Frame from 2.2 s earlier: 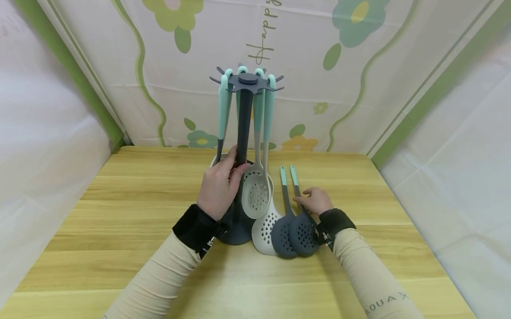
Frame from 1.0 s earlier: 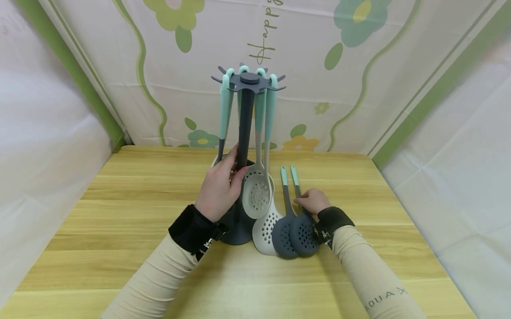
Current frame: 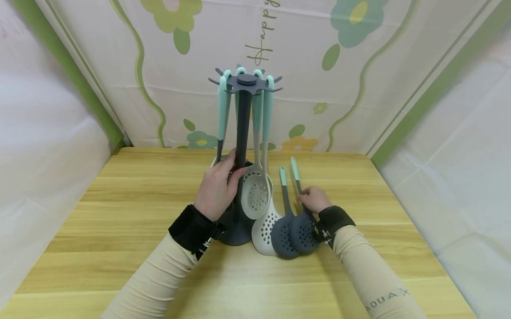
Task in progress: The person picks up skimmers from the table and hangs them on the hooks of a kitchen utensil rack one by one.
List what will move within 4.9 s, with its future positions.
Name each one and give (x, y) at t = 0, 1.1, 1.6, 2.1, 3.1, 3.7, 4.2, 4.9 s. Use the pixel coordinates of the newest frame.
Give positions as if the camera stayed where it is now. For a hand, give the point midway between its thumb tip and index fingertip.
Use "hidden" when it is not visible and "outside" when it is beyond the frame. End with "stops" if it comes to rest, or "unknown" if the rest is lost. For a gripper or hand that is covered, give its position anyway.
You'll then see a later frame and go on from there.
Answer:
dark gray skimmer with mint handle: (303, 206) (307, 189) (306, 184) (305, 182) (301, 176) (297, 172) (296, 168) (290, 163)
right hand: (301, 197) (304, 181) (304, 178) (302, 178) (298, 176) (295, 176) (294, 172) (288, 170)

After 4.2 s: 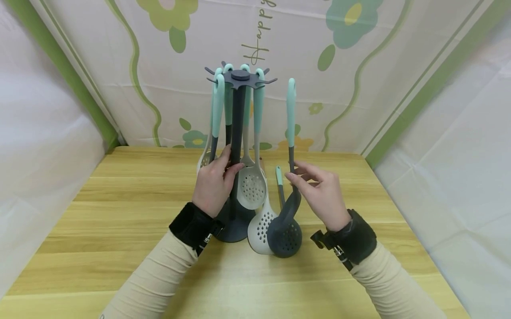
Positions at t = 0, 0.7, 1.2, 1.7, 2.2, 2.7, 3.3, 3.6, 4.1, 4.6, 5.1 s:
dark gray skimmer with mint handle: (292, 167) (286, 162) (286, 161) (286, 161) (283, 162) (278, 163) (270, 164) (267, 164) (264, 165) (261, 166) (259, 163)
right hand: (290, 170) (285, 168) (284, 167) (283, 167) (280, 168) (275, 169) (266, 170) (261, 172) (260, 175) (256, 175) (253, 173)

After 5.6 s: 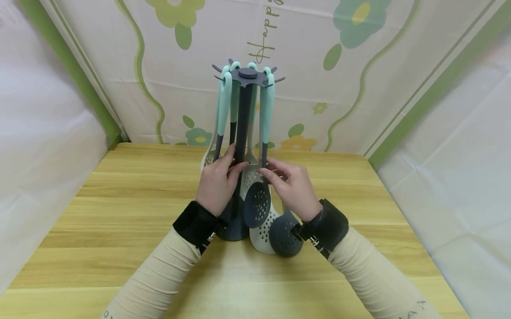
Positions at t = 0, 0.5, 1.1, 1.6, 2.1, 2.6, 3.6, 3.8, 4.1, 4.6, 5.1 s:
right hand: (258, 167) (257, 165) (255, 166) (258, 169) (266, 170) (278, 171) (282, 187) (282, 190) (284, 192) (286, 194) (286, 197)

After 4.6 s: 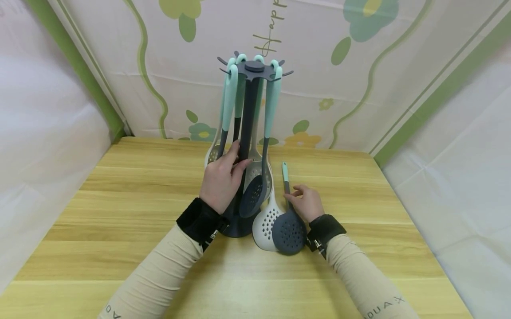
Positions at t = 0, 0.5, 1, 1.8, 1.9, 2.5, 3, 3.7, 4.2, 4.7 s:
dark gray skimmer with mint handle: (290, 205) (290, 205) (289, 204) (291, 205) (291, 205) (291, 203) (293, 199) (295, 192) stops

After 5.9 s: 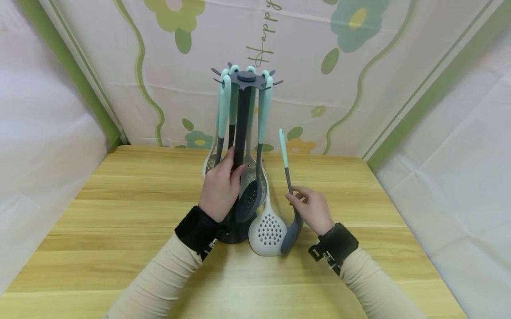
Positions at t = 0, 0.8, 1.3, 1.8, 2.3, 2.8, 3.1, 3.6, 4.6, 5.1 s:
dark gray skimmer with mint handle: (291, 192) (293, 188) (296, 184) (298, 179) (300, 174) (301, 172) (299, 171) (299, 168) (295, 161) (294, 160)
right hand: (289, 193) (291, 191) (294, 188) (297, 184) (299, 181) (298, 179) (297, 178) (296, 176) (293, 170) (292, 169)

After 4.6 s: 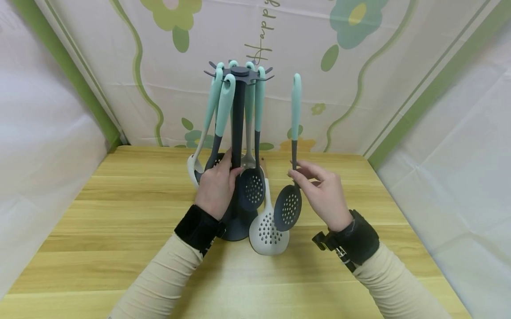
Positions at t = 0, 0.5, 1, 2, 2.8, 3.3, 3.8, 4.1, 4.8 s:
dark gray skimmer with mint handle: (295, 159) (293, 158) (289, 157) (284, 158) (281, 162) (277, 165) (271, 166) (266, 165) (257, 161)
right hand: (292, 169) (291, 168) (288, 169) (283, 171) (280, 175) (276, 179) (269, 181) (262, 180) (252, 173)

